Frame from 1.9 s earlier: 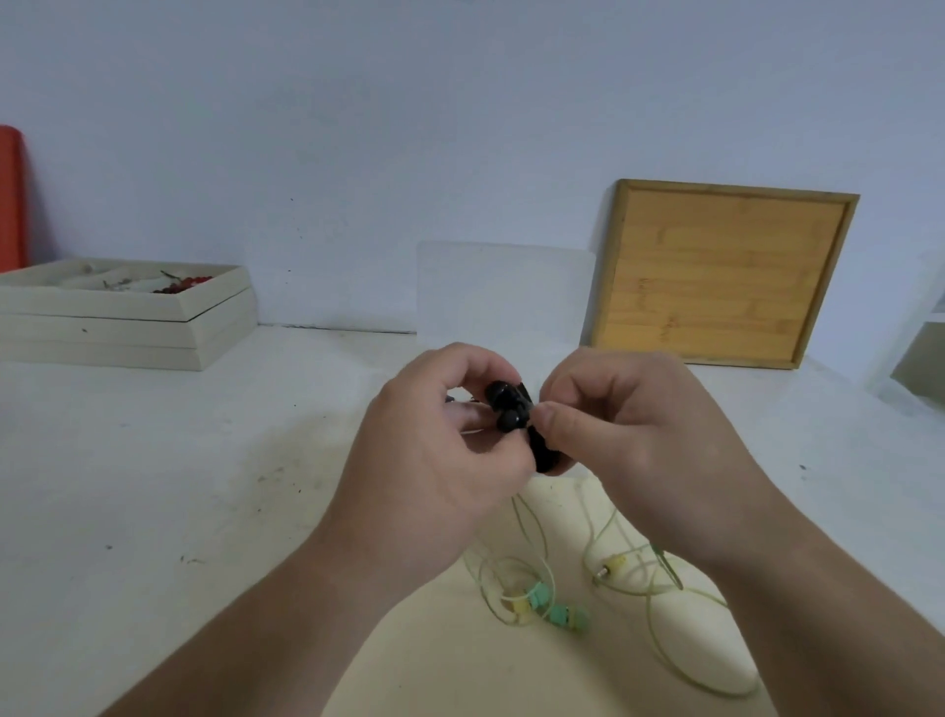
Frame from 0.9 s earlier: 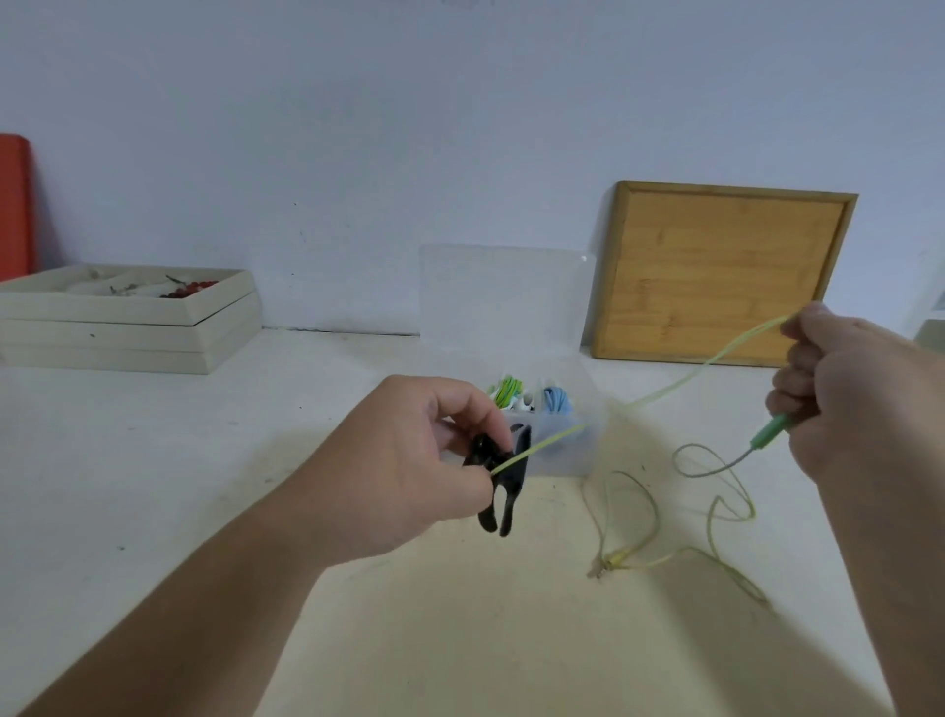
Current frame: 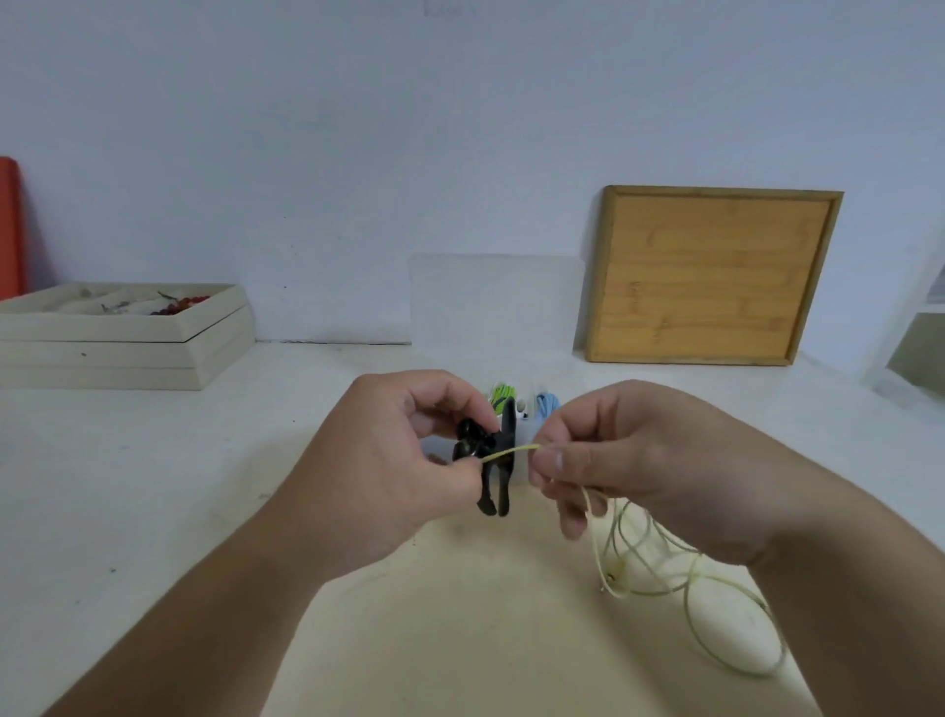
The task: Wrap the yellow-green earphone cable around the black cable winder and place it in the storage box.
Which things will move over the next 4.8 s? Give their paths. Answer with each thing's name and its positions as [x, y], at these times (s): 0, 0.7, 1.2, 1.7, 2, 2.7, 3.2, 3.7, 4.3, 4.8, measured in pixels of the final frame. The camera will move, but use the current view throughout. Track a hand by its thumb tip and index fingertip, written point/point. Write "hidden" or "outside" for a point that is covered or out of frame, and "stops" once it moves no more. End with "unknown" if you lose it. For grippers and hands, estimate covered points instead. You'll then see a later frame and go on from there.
black cable winder: [493, 454] [528, 464] [509, 408] [489, 409] [533, 452] [479, 383] [481, 412] [545, 464] [455, 381] [516, 457]
yellow-green earphone cable: [613, 532] [628, 508] [607, 529] [607, 531] [615, 497] [585, 514] [587, 525] [621, 490] [553, 498] [617, 495]
left hand: [481, 468]/[503, 428] [502, 487]/[542, 449] [498, 439]/[508, 386] [480, 431]/[495, 396] [509, 474]/[543, 437] [472, 411]/[482, 372] [473, 428]/[493, 394] [531, 485]/[554, 451] [447, 406]/[454, 368] [495, 469]/[532, 440]
right hand: [530, 471]/[546, 497] [566, 383]/[564, 414] [507, 452]/[509, 505] [526, 456]/[529, 513] [582, 362]/[581, 406] [503, 453]/[500, 510] [518, 469]/[531, 516] [578, 361]/[575, 402] [494, 460]/[508, 526] [563, 369]/[572, 418]

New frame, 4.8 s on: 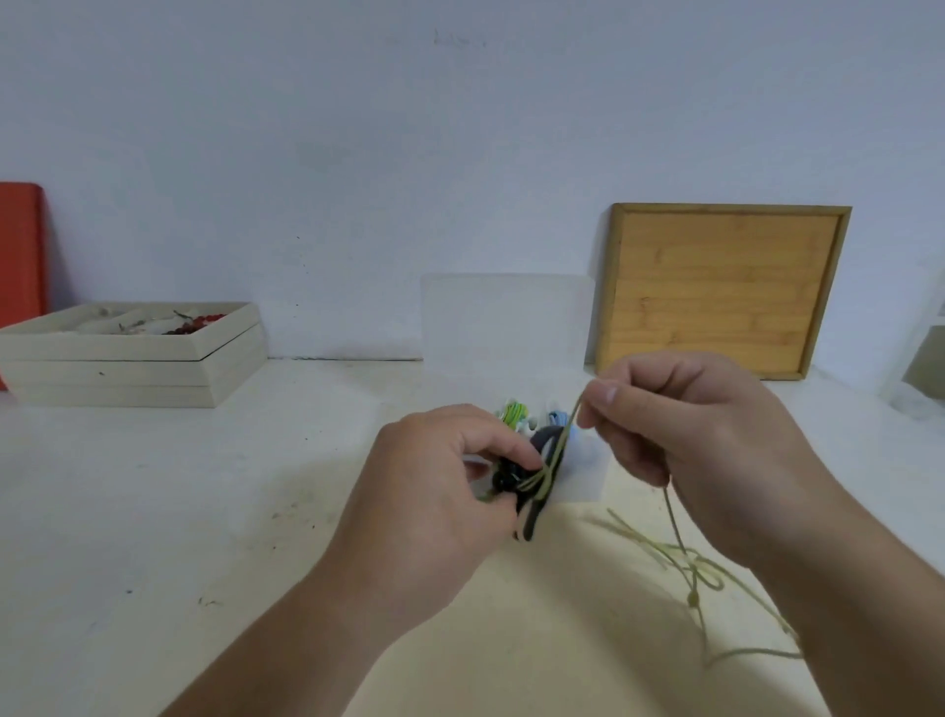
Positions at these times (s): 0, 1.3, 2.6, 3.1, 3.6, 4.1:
black cable winder: [532, 478] [503, 448] [530, 429] [478, 407] [486, 404] [494, 428]
yellow-green earphone cable: [635, 517] [595, 528] [557, 502] [539, 496] [525, 491] [538, 500]
left hand: [509, 490]/[547, 461] [480, 463]/[522, 434] [517, 462]/[532, 403] [465, 430]/[482, 395] [473, 427]/[477, 388] [470, 443]/[506, 411]
right hand: [579, 391]/[588, 439] [543, 431]/[562, 476] [535, 423]/[545, 486] [518, 474]/[511, 514] [504, 496]/[503, 545] [525, 484]/[532, 531]

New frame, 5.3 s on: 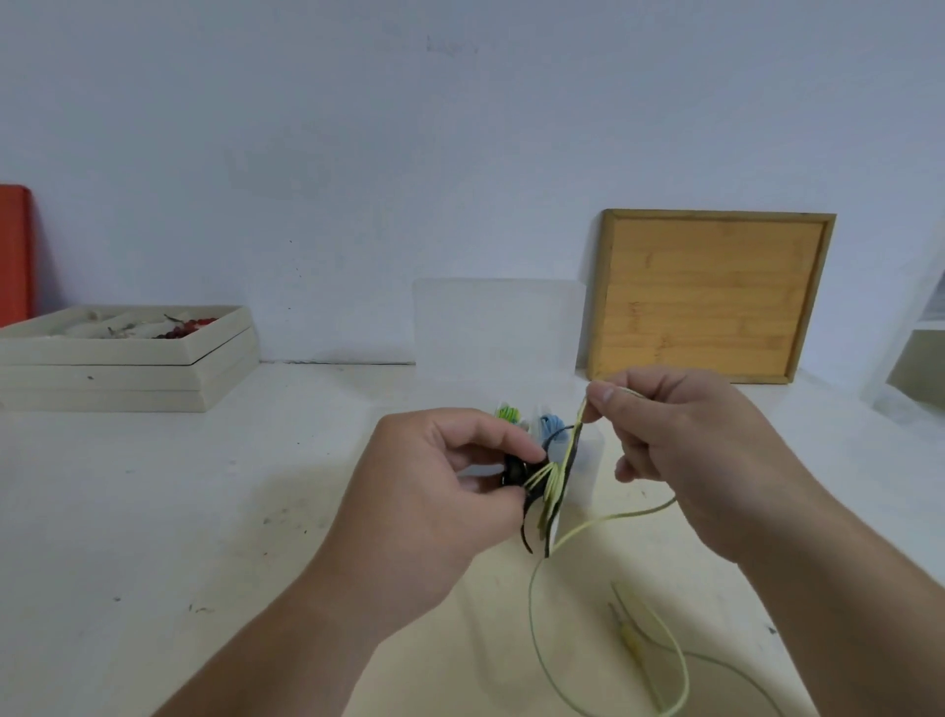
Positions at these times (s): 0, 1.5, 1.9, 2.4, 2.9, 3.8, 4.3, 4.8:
black cable winder: [545, 482] [538, 486] [542, 490] [496, 427] [489, 427] [532, 499] [533, 484] [508, 420]
yellow-green earphone cable: [569, 517] [557, 502] [557, 499] [509, 447] [505, 458] [563, 484] [551, 488] [513, 431]
left hand: [529, 498]/[552, 454] [523, 497]/[547, 472] [534, 505]/[559, 462] [517, 452]/[500, 416] [472, 441]/[494, 412] [501, 508]/[542, 486] [518, 499]/[538, 460] [491, 451]/[503, 405]
right hand: [589, 388]/[582, 430] [576, 388]/[581, 425] [580, 381]/[576, 424] [511, 490]/[505, 532] [524, 497]/[518, 540] [657, 341]/[609, 355] [647, 384]/[587, 354] [516, 466]/[498, 470]

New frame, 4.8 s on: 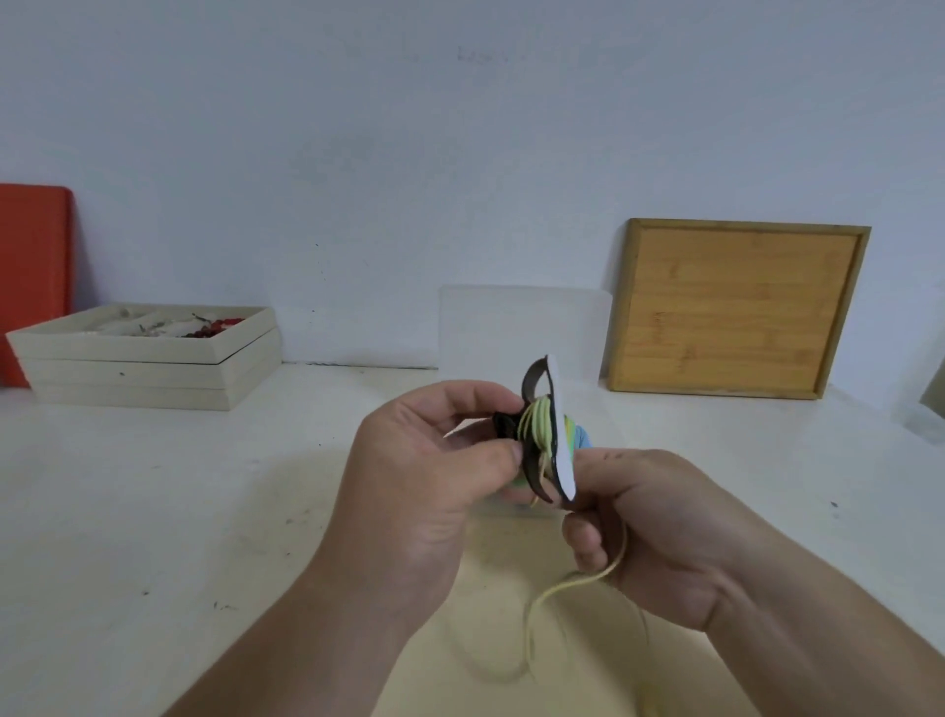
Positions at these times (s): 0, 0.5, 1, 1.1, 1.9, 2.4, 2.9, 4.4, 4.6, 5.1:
black cable winder: [540, 430] [469, 405] [482, 412] [483, 414] [568, 503] [502, 403] [502, 427] [569, 481] [556, 456] [530, 435]
yellow-green earphone cable: [542, 441] [481, 422] [498, 435] [501, 438] [581, 499] [503, 406] [510, 435] [579, 483] [564, 456] [537, 439]
left hand: [521, 461]/[536, 415] [461, 424]/[467, 391] [466, 430]/[486, 398] [468, 431]/[488, 400] [530, 507]/[575, 495] [491, 441]/[497, 387] [490, 445]/[505, 415] [562, 500]/[581, 458] [554, 484]/[562, 429] [535, 456]/[530, 413]
right hand: [541, 476]/[523, 479] [502, 494]/[504, 523] [535, 474]/[540, 501] [529, 490]/[537, 519] [696, 349]/[696, 381] [546, 486]/[560, 517] [542, 504]/[566, 562] [605, 400]/[608, 443] [562, 439]/[567, 498] [536, 480]/[540, 544]

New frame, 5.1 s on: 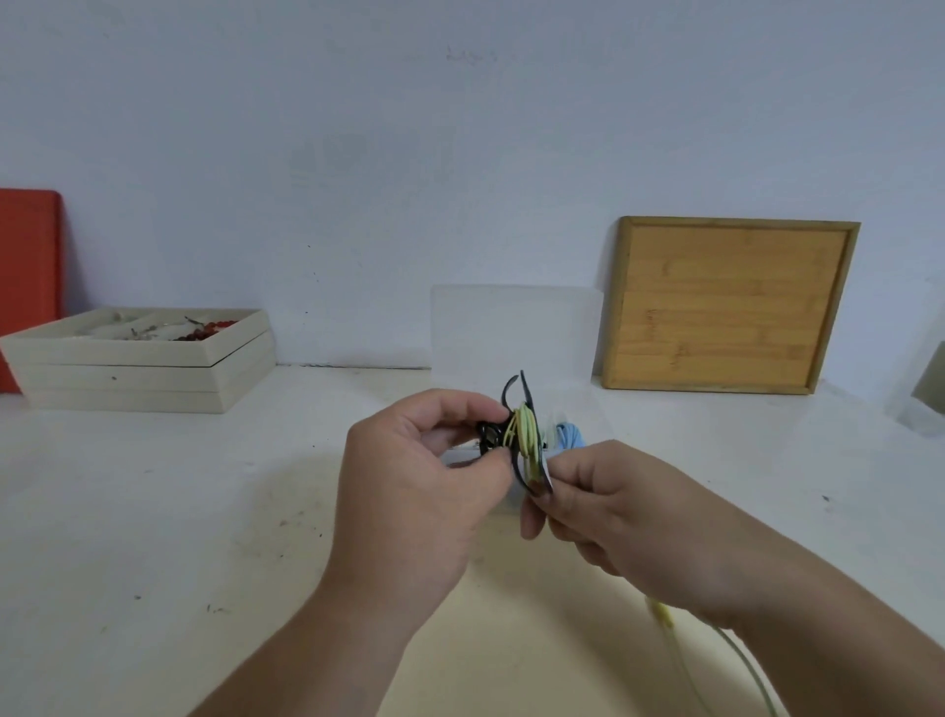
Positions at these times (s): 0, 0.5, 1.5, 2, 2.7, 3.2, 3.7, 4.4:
black cable winder: [520, 433] [516, 445] [565, 499] [559, 478] [502, 427] [513, 443] [548, 492] [547, 449]
yellow-green earphone cable: [527, 438] [520, 450] [577, 500] [567, 478] [509, 430] [523, 446] [558, 496] [553, 450]
left hand: [525, 454]/[519, 412] [486, 463]/[519, 436] [552, 515]/[577, 475] [566, 500]/[568, 460] [499, 447]/[506, 414] [497, 465]/[527, 436] [521, 503]/[556, 476] [538, 482]/[547, 431]
right hand: [527, 478]/[532, 542] [526, 496]/[535, 547] [590, 393]/[582, 441] [589, 404]/[586, 453] [525, 508]/[519, 548] [516, 497]/[528, 549] [564, 430]/[592, 479] [540, 453]/[553, 516]

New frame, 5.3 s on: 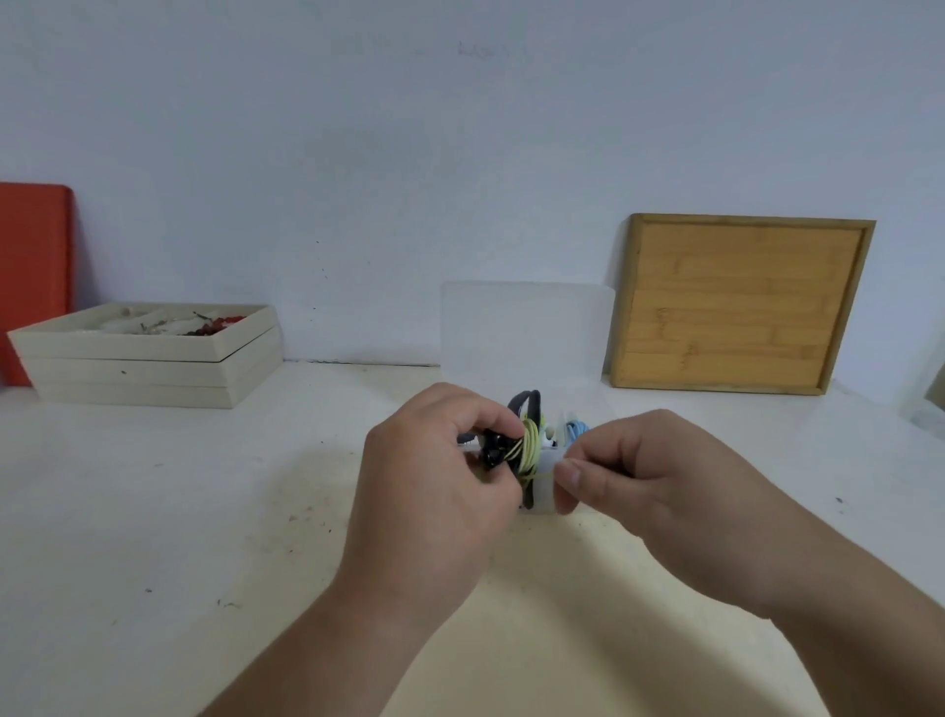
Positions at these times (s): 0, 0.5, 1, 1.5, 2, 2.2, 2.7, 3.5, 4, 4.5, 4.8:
black cable winder: [518, 448] [559, 486] [580, 504] [572, 522] [529, 473] [526, 458] [527, 449] [544, 437] [559, 429] [554, 449] [554, 454]
yellow-green earphone cable: [527, 449] [570, 494] [582, 525] [557, 513] [519, 461] [520, 449] [522, 441] [544, 440] [556, 435] [551, 458] [551, 460]
left hand: [495, 464]/[531, 430] [538, 496]/[563, 438] [526, 519]/[592, 484] [585, 531]/[575, 454] [554, 487]/[532, 441] [551, 467]/[521, 435] [542, 452]/[519, 415] [528, 425]/[504, 397] [540, 438]/[561, 413] [532, 469]/[564, 440] [534, 465]/[560, 446]
right hand: [552, 466]/[569, 524] [582, 423]/[611, 478] [592, 422]/[663, 486] [555, 454]/[566, 499] [539, 449]/[511, 469] [531, 459]/[532, 455] [536, 451]/[548, 458] [549, 455]/[566, 453] [567, 449]/[579, 450] [562, 468]/[582, 456] [566, 461]/[574, 459]

